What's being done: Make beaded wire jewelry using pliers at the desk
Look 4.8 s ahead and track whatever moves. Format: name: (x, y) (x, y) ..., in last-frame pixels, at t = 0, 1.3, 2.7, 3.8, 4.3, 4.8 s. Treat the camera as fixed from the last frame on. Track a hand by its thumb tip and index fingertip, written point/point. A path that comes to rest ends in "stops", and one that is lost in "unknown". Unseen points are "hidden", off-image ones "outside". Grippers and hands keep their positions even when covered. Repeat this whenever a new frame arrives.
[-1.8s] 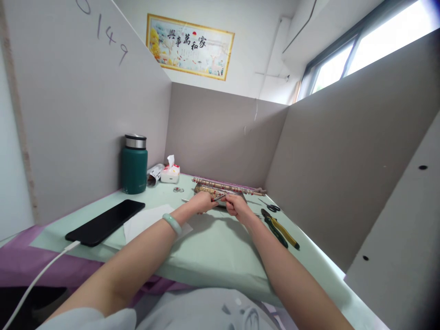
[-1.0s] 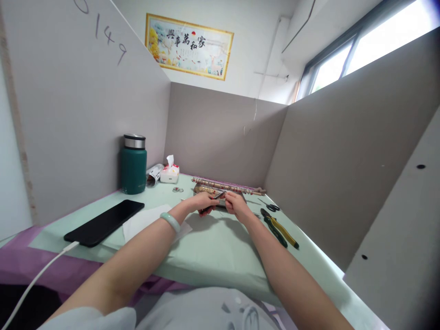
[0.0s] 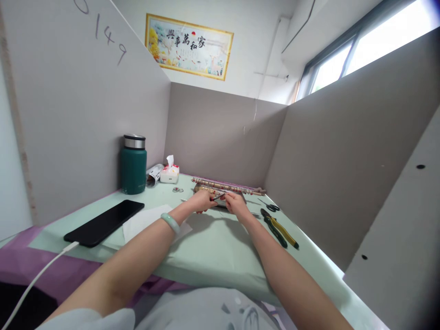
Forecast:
left hand: (219, 204)/(212, 208) (221, 198)/(218, 198) (220, 203)/(217, 202) stops

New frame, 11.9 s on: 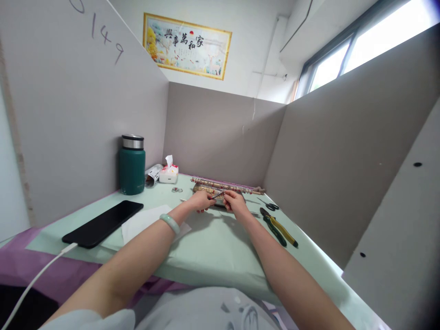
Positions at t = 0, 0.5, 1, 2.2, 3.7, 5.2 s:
right hand: (224, 195)/(222, 193) (225, 196)/(221, 196) (226, 196)/(222, 198) (224, 201)/(221, 203) (223, 196)/(222, 198) (224, 194)/(223, 194)

